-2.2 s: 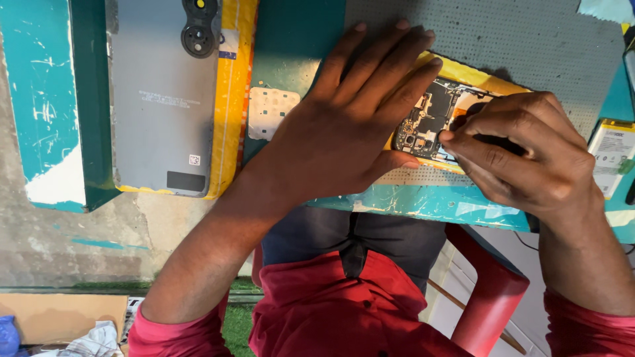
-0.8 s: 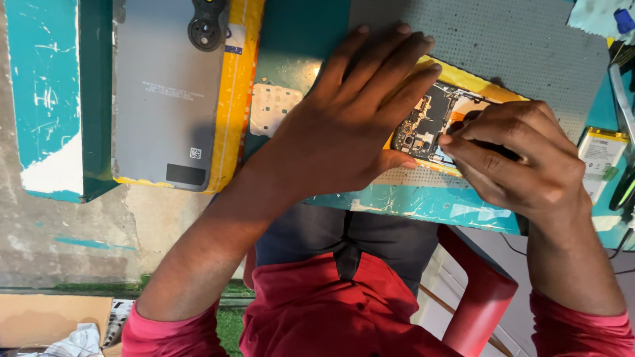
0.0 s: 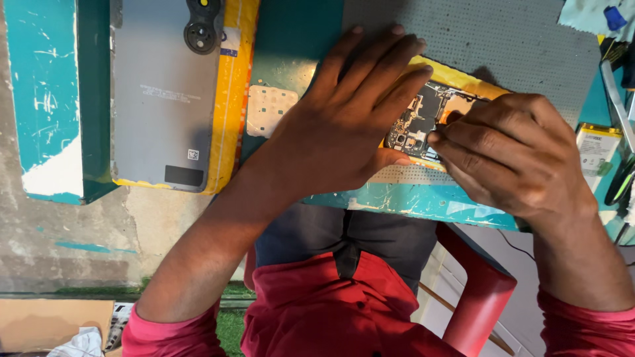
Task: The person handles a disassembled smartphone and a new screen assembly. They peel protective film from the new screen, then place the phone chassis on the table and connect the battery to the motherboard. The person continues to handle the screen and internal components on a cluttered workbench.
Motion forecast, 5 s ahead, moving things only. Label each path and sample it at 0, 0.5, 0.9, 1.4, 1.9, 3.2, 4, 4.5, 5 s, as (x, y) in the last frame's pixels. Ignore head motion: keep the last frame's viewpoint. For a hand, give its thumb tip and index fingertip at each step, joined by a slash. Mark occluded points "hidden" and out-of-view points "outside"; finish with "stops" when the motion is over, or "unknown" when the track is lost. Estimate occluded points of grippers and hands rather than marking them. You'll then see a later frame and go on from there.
opened smartphone with new screen: (458, 125) (460, 125) (463, 125) (468, 126) (471, 128) (485, 132) (473, 129) (467, 125) (469, 126)
left hand: (407, 168)/(421, 65) (404, 166)/(425, 67) (406, 164)/(426, 68) (411, 164)/(431, 64) (408, 164)/(431, 64) (415, 161)/(431, 54) (399, 148)/(442, 136) (398, 153)/(436, 135) (404, 157)/(444, 134)
right hand: (434, 139)/(431, 137) (442, 140)/(438, 138) (446, 137)/(441, 131) (447, 147)/(437, 141) (444, 147)/(440, 136) (471, 206)/(492, 153) (465, 208)/(474, 149) (460, 204)/(462, 141) (451, 201)/(457, 138)

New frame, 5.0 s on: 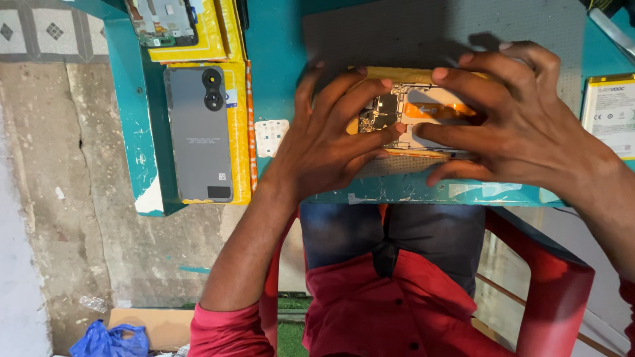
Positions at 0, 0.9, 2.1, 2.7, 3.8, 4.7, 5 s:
right hand: (435, 188)/(425, 132) (425, 174)/(411, 133) (422, 171)/(407, 134) (439, 188)/(423, 134) (406, 137)/(405, 133) (431, 170)/(423, 135) (590, 132)/outside

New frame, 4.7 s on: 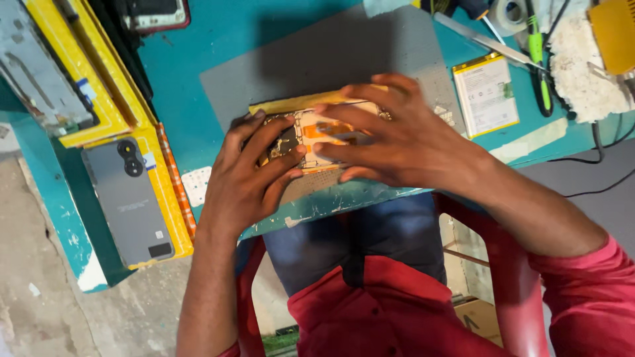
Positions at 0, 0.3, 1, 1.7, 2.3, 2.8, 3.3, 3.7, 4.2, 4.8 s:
white phone battery with yellow edge: (486, 95) (486, 95) (481, 92) (497, 95) (539, 137) (406, 192) (404, 140) (390, 121) (370, 126) (363, 125)
left hand: (303, 177)/(303, 153) (305, 178)/(302, 153) (335, 184)/(336, 147) (332, 175)/(337, 143) (357, 195)/(362, 164) (420, 240)/(377, 161) (343, 203)/(285, 149) (294, 177)/(252, 123) (292, 176)/(258, 122) (291, 175)/(258, 124)
right hand: (349, 179)/(323, 152) (471, 106)/(505, 85) (470, 123)/(496, 106) (493, 96)/(516, 51) (549, 124)/(553, 104) (439, 202)/(419, 180) (413, 198)/(397, 157) (412, 167)/(392, 134) (393, 166)/(372, 137) (388, 166)/(362, 137)

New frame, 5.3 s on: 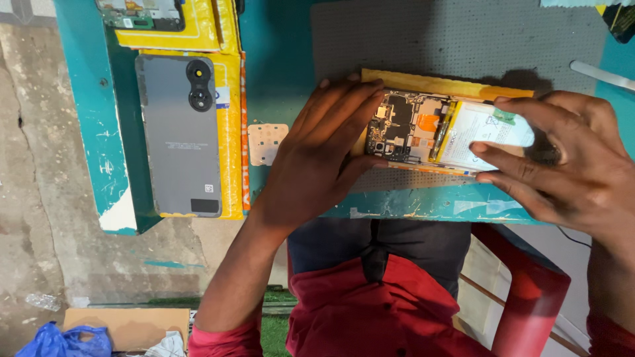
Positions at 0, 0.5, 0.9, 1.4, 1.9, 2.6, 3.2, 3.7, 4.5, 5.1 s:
white phone battery with yellow edge: (482, 136) (468, 133) (464, 132) (457, 131) (455, 130) (459, 127) (456, 132) (456, 130) (456, 129) (459, 122)
left hand: (383, 165)/(378, 92) (384, 165)/(378, 93) (382, 165)/(377, 94) (381, 165)/(376, 94) (383, 163)/(377, 92) (388, 161)/(428, 135) (377, 148)/(426, 133) (376, 149)/(421, 136) (372, 150)/(425, 136) (378, 147)/(429, 135)
right hand: (489, 182)/(478, 152) (476, 182)/(464, 150) (472, 182)/(459, 151) (478, 168)/(450, 148) (487, 162)/(450, 149) (478, 160)/(469, 129) (461, 169)/(433, 97) (462, 168)/(437, 103) (464, 164)/(444, 111) (500, 156)/(488, 108)

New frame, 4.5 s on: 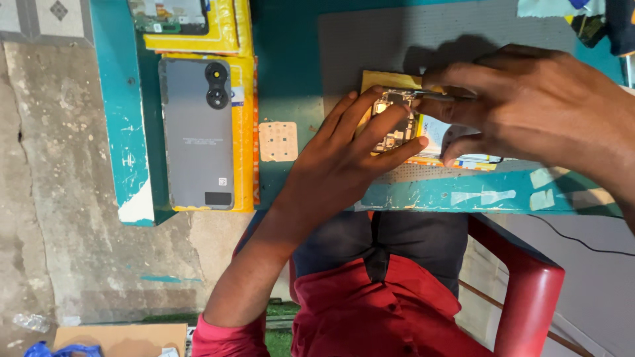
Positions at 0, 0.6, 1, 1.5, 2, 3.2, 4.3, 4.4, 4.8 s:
white phone battery with yellow edge: (449, 129) (451, 121) (453, 120) (454, 123) (449, 121) (450, 120) (452, 114) stops
left hand: (374, 148)/(423, 132) (380, 146)/(426, 131) (372, 146)/(425, 133) (373, 146)/(425, 134) (374, 146)/(425, 133) (379, 153)/(427, 133) (391, 160)/(410, 105) (388, 159)/(386, 83) (384, 158)/(371, 76)
right hand: (457, 161)/(436, 114) (489, 150)/(475, 108) (466, 159)/(473, 102) (454, 160)/(467, 101) (451, 158)/(464, 121) (450, 162)/(453, 133) (469, 161)/(469, 124) (471, 159)/(470, 124) (472, 144)/(471, 113)

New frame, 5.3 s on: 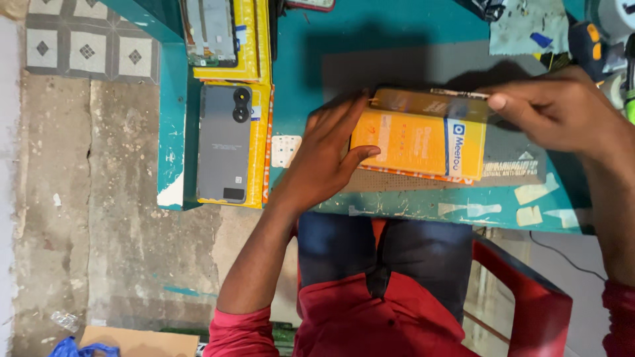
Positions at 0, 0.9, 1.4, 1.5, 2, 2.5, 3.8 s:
opened smartphone with new screen: (437, 102) (457, 133) (472, 208) (473, 210) (472, 217) (469, 216) (488, 227)
left hand: (378, 151)/(363, 92) (374, 149)/(376, 107) (412, 210)/(428, 180) (412, 214)/(431, 185) (413, 219)/(428, 191) (407, 217)/(425, 189) (405, 237)/(428, 201)
right hand: (494, 104)/(490, 97) (558, 142)/(515, 153) (526, 224)/(481, 184) (523, 225)/(482, 182) (517, 237)/(480, 199) (511, 235)/(484, 222) (507, 243)/(478, 232)

